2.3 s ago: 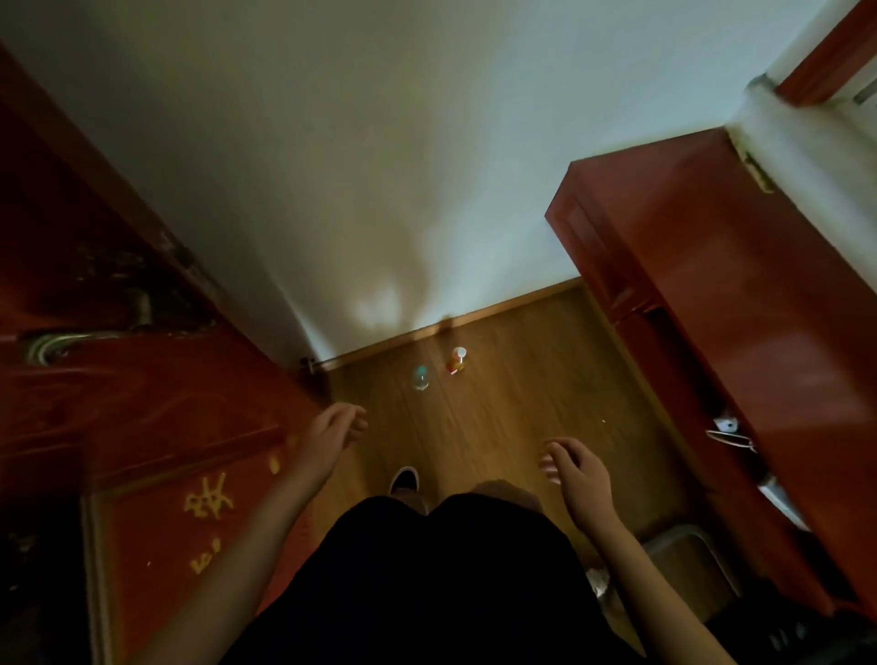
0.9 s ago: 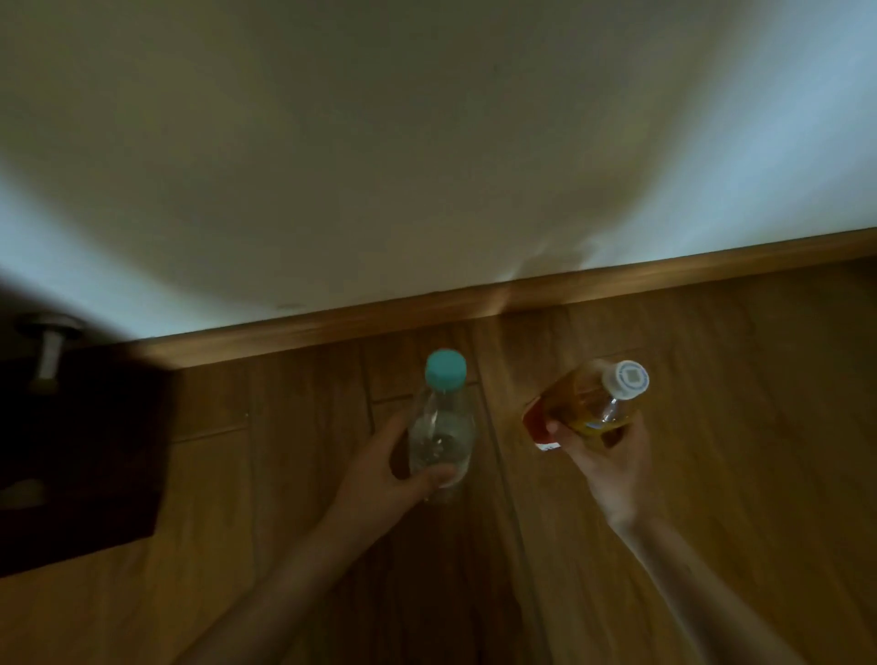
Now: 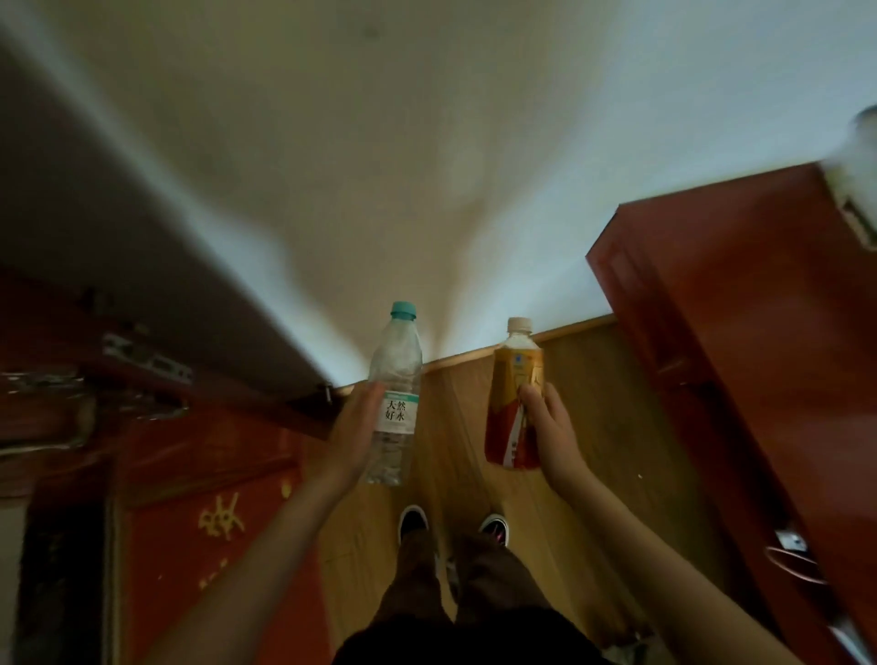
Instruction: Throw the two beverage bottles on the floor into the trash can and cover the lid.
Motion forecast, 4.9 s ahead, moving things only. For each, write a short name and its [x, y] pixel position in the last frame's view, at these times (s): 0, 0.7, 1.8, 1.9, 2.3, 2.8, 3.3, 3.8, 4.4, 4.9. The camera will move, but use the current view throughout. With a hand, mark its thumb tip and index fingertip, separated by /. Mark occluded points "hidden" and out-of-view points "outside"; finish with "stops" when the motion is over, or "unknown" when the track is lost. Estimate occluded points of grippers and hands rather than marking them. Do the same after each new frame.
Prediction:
clear water bottle with teal cap: [393, 398] [365, 636] outside outside hidden hidden hidden hidden hidden hidden
yellow and red tea bottle with white cap: [515, 398] [540, 484] outside outside outside hidden hidden hidden hidden hidden
left hand: [380, 383]/[400, 399] [336, 622]/[380, 618] outside outside unknown
right hand: [519, 393]/[512, 388] [530, 472]/[525, 448] outside outside outside unknown

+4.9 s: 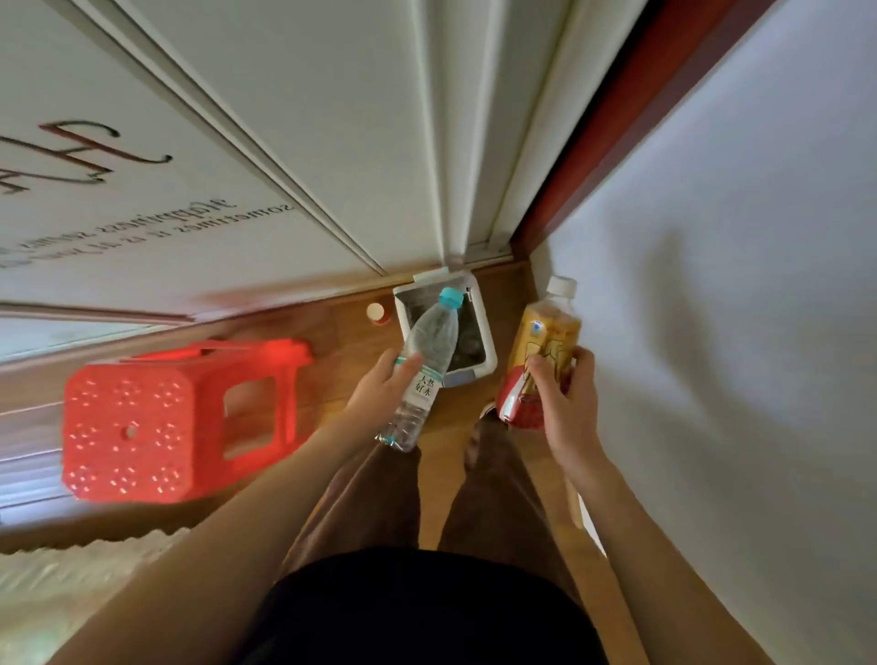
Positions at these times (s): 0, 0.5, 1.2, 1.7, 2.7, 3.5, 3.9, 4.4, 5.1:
clear water bottle with teal cap: [423, 367] [449, 352] [462, 330] [463, 328] [463, 322] [451, 324] stops
yellow and red tea bottle with white cap: [539, 355] [514, 342] [499, 337] [490, 333] [477, 331] [429, 344] stops
left hand: [416, 356]/[412, 370] [442, 343]/[449, 355] [460, 310]/[449, 319] [464, 316]/[447, 310] [453, 310]/[445, 305] [406, 338]/[401, 328] [406, 339]/[399, 328] [407, 339]/[399, 327] [388, 277]/[407, 277]
right hand: [530, 354]/[552, 342] [523, 344]/[534, 334] [519, 343]/[520, 333] [499, 334]/[504, 325] [493, 333]/[498, 322] [429, 328]/[448, 331] [423, 341]/[438, 334] [429, 353]/[437, 335] [485, 327]/[491, 316]

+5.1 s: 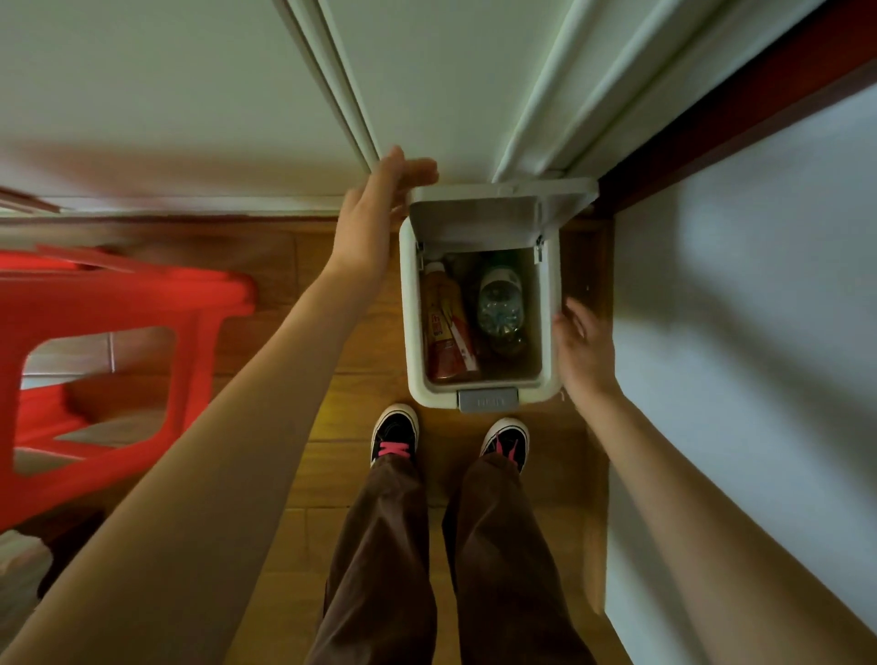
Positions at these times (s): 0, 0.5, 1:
left hand: [399, 161]/[438, 177] [449, 313]/[457, 283] [451, 341]/[455, 300]
right hand: [556, 313]/[564, 296] [558, 318]/[551, 300] [543, 323]/[535, 314]

